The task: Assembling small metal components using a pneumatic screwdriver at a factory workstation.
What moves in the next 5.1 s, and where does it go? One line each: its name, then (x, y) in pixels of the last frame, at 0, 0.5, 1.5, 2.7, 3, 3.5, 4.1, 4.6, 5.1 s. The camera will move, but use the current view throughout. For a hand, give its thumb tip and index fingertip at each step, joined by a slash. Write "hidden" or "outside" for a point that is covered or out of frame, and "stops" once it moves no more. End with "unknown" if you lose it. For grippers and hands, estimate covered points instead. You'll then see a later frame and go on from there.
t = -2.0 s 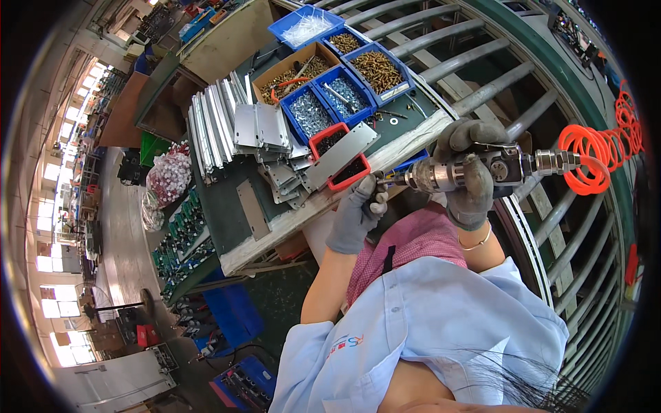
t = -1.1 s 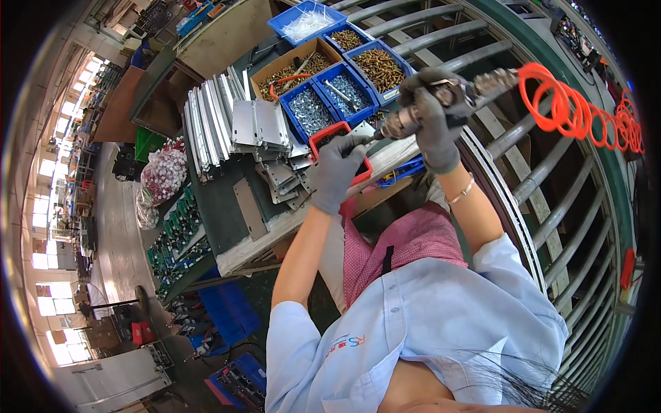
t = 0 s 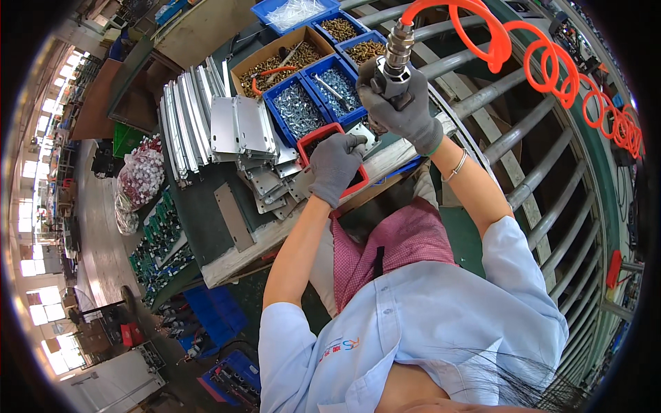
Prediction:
pneumatic screwdriver with orange coiled hose: (390, 83) (455, 105) (514, 264) (500, 244) (499, 241) (503, 241) (496, 215) (482, 198) (397, 115)
long gray metal plate with holes: (349, 145) (343, 153) (343, 171) stops
left hand: (363, 147)/(363, 142) (345, 140)/(351, 127) (371, 209)/(380, 201) (359, 204)/(376, 201) (355, 203)/(374, 198) (357, 205)/(374, 198) (361, 206)/(374, 204) (350, 202)/(361, 195) (340, 160)/(337, 152)
right hand: (365, 94)/(365, 78) (423, 97)/(427, 74) (497, 262)/(519, 226) (496, 239)/(513, 200) (496, 245)/(513, 199) (502, 247)/(518, 199) (494, 209)/(504, 169) (486, 191)/(491, 152) (379, 107)/(378, 90)

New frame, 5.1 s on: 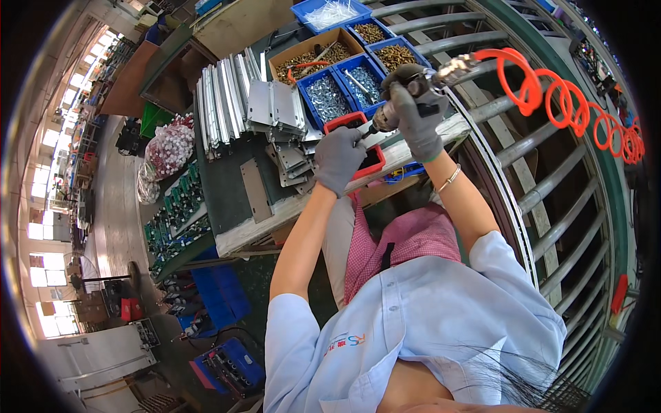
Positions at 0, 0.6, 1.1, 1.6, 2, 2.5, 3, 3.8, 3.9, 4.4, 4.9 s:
pneumatic screwdriver with orange coiled hose: (413, 99) (388, 106) (336, 104) (299, 99) (393, 131) (465, 192) (463, 192) (469, 188) (466, 187) (456, 172) (428, 131)
long gray metal plate with holes: (366, 137) (347, 147) (345, 152) (347, 150) (358, 144) stops
left hand: (363, 144)/(361, 137) (332, 161)/(330, 174) (340, 161)/(339, 174) (340, 160)/(338, 176) (334, 191)/(340, 180) (372, 200)/(383, 187) (365, 195)/(378, 189) (367, 194)/(377, 192) (363, 196)/(374, 194) (354, 189)/(365, 191) (353, 168)/(354, 160)
right hand: (398, 91)/(398, 77) (367, 102)/(369, 88) (313, 113)/(313, 100) (285, 120)/(285, 105) (355, 142)/(351, 114) (443, 188)/(458, 153) (442, 189)/(457, 155) (454, 182)/(467, 153) (451, 180)/(463, 153) (454, 161)/(460, 132) (418, 114)/(419, 93)

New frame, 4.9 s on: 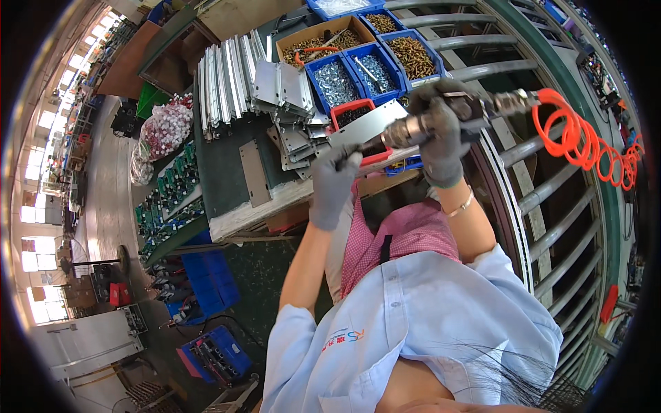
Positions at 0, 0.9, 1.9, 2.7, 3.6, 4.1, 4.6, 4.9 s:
pneumatic screwdriver with orange coiled hose: (442, 120) (371, 105) (318, 101) (546, 235) (547, 227) (555, 239) (543, 201) (527, 188)
long gray metal plate with holes: (368, 126) (345, 139) (366, 136) (234, 84) hidden hidden hidden hidden
long gray metal plate with holes: (255, 173) (255, 173) (255, 173) hidden (220, 166) (367, 134) stops
left hand: (358, 154)/(360, 146) (335, 136)/(326, 152) (336, 132)/(333, 133) (259, 85)/(248, 102) (226, 176)/(228, 179) (353, 152)/(348, 150) (354, 146)/(364, 135) (385, 166)/(396, 161)
right hand: (434, 102)/(436, 81) (349, 107)/(346, 94) (300, 130)/(298, 110) (542, 251)/(561, 209) (543, 221)/(561, 200) (550, 234)/(567, 205) (543, 200)/(555, 170) (522, 183)/(534, 153)

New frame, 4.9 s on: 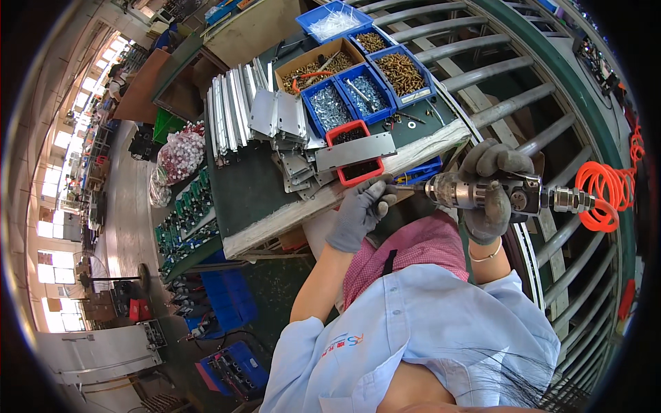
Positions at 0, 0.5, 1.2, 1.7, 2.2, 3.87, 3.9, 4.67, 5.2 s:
pneumatic screwdriver with orange coiled hose: (498, 194) (488, 190) (491, 179) (489, 164) (491, 162) (421, 69) (433, 72) (493, 171) (493, 167)
left hand: (376, 184)/(387, 178) (374, 180)/(385, 182) (380, 166)/(391, 170) (375, 170)/(386, 183) (378, 165)/(389, 169) (372, 136)/(373, 129) (366, 135)/(369, 127) (377, 157)/(389, 155) (379, 164)/(390, 161)
right hand: (491, 190)/(504, 157) (479, 186)/(491, 154) (480, 176)/(495, 142) (485, 160)/(494, 128) (484, 156)/(496, 125) (387, 79)/(387, 63) (394, 81)/(393, 62) (481, 158)/(500, 132) (483, 155)/(500, 129)

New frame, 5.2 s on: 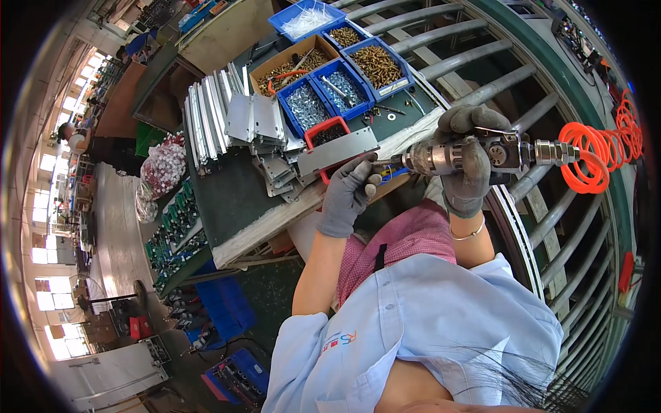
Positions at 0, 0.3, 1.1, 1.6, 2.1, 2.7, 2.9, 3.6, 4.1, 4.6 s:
pneumatic screwdriver with orange coiled hose: (478, 155) (475, 148) (403, 91) (383, 84) (407, 94) (384, 147) (379, 150) (374, 97) (347, 103) (285, 112)
left hand: (360, 160)/(372, 156) (360, 157)/(374, 159) (364, 146)/(367, 137) (365, 145)/(367, 137) (344, 142)/(351, 130) (305, 171)/(317, 162) (302, 172)/(314, 171) (338, 150)/(338, 143) (309, 175)/(309, 181) (322, 167)/(328, 177)
right hand: (467, 144)/(482, 115) (467, 134)/(479, 105) (380, 92)/(379, 78) (361, 99)/(361, 85) (374, 101)/(372, 72) (361, 141)/(367, 110) (357, 144)/(365, 110) (355, 91)/(352, 80) (328, 107)/(324, 94) (269, 130)/(266, 116)

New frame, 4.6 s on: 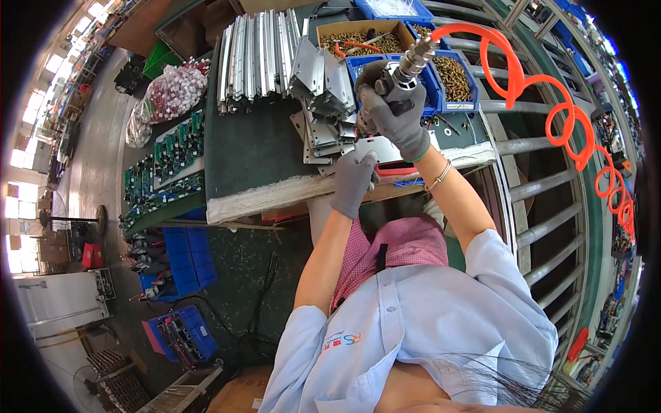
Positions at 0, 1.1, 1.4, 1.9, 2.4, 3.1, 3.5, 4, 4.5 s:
pneumatic screwdriver with orange coiled hose: (393, 85) (550, 221) (559, 230) (562, 252) (535, 223) (502, 147) (466, 117) (408, 117) (395, 110)
long gray metal plate with holes: (388, 148) (411, 147) (411, 147) (411, 147) (411, 147) (411, 147) (394, 149) stops
left hand: (373, 153)/(374, 166) (377, 91)/(379, 85) (372, 81)/(370, 82) (406, 83)/(405, 80) (404, 174)/(413, 173) (407, 156)/(406, 145) (358, 142)/(352, 149) (356, 146)/(355, 154) (358, 143)/(357, 148)
right hand: (365, 94)/(366, 78) (546, 230)/(575, 200) (555, 235)/(574, 216) (561, 258)/(582, 236) (527, 215)/(545, 192) (494, 130)/(503, 116) (448, 110)/(449, 97) (379, 128)/(378, 106) (368, 133)/(367, 104)

